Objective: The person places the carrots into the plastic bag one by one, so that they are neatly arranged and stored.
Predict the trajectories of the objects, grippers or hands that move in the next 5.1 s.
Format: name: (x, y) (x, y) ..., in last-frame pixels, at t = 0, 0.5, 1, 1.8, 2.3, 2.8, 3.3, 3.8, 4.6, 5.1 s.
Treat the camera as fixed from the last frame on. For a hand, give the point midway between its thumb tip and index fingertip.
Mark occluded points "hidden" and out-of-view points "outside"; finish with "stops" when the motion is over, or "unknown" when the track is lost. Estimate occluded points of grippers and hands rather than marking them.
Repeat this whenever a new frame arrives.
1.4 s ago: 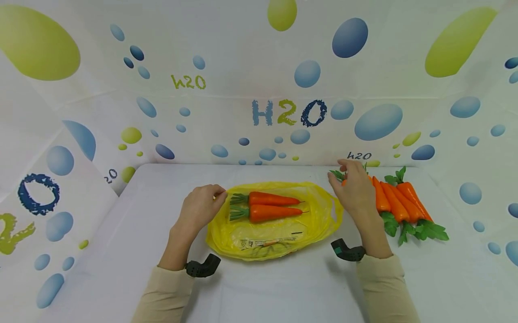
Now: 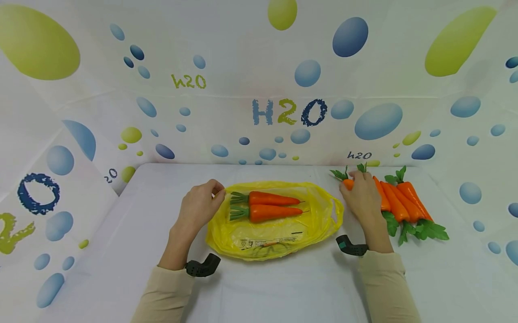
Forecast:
orange carrot with green leaves: (348, 184) (348, 184) (348, 188) (348, 190) (347, 190) (346, 189) (347, 187) (345, 185) (343, 179) (340, 173)
right hand: (340, 180) (342, 185) (344, 189) (344, 193) (344, 194) (344, 193) (342, 190) (340, 186) (341, 181) (339, 175)

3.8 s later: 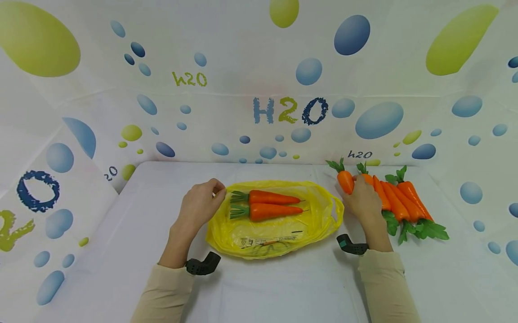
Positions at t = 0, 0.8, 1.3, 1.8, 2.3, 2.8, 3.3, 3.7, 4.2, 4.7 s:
orange carrot with green leaves: (347, 184) (345, 178) (342, 172) (340, 169) (334, 168) (323, 171) (311, 175) (297, 180) (285, 190) (276, 202)
right hand: (341, 185) (341, 180) (340, 174) (337, 171) (331, 170) (320, 172) (309, 177) (295, 183) (285, 194) (275, 204)

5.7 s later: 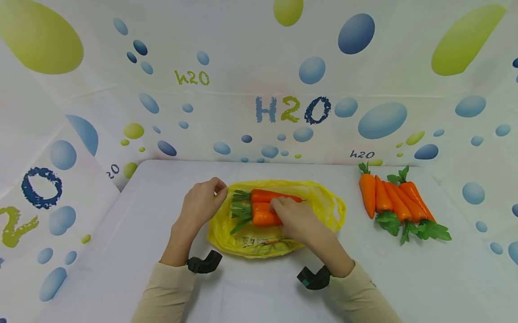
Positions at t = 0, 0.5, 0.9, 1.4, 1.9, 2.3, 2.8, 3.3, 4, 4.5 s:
right hand: (270, 220) (269, 223) (269, 223) (269, 222) (270, 222) (269, 216) (279, 202) (292, 191) (313, 176) (321, 173)

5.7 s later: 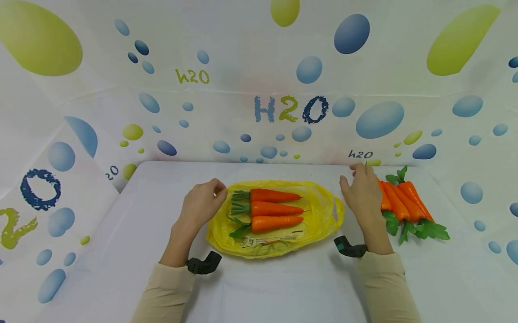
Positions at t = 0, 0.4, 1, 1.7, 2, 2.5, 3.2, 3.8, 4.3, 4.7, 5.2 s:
orange carrot with green leaves: (365, 188) (365, 188) (365, 188) (365, 188) (365, 188) (365, 183) (357, 184) (355, 180) (353, 177) (350, 174) (347, 171)
right hand: (341, 173) (345, 174) (349, 179) (352, 188) (354, 189) (357, 191) (355, 192) (353, 188) (352, 184) (351, 181) (346, 178)

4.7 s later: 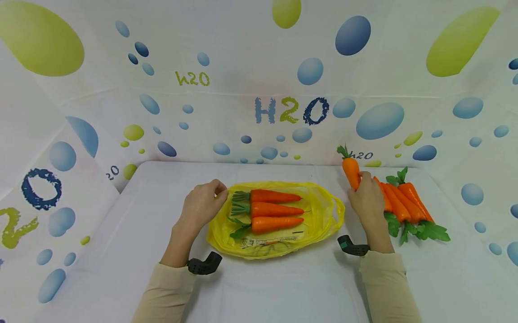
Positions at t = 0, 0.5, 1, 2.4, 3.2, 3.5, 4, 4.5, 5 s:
orange carrot with green leaves: (352, 174) (347, 171) (344, 171) (339, 171) (337, 173) (335, 172) (335, 171) (333, 167) (323, 168)
right hand: (351, 182) (346, 179) (344, 178) (339, 179) (337, 179) (336, 180) (336, 179) (335, 176) (326, 177)

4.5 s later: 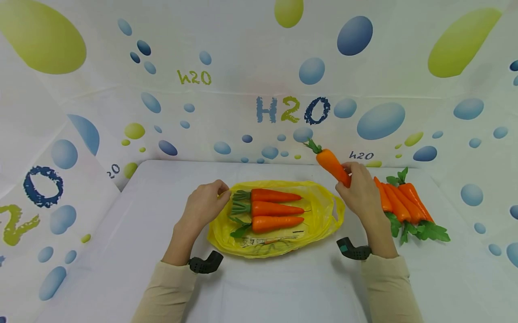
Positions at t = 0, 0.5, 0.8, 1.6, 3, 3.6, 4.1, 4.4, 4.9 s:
orange carrot with green leaves: (333, 167) (324, 167) (315, 171) (288, 198) (280, 234) stops
right hand: (336, 176) (327, 177) (319, 181) (294, 204) (286, 226) (292, 211) (305, 191) (318, 182) (332, 175)

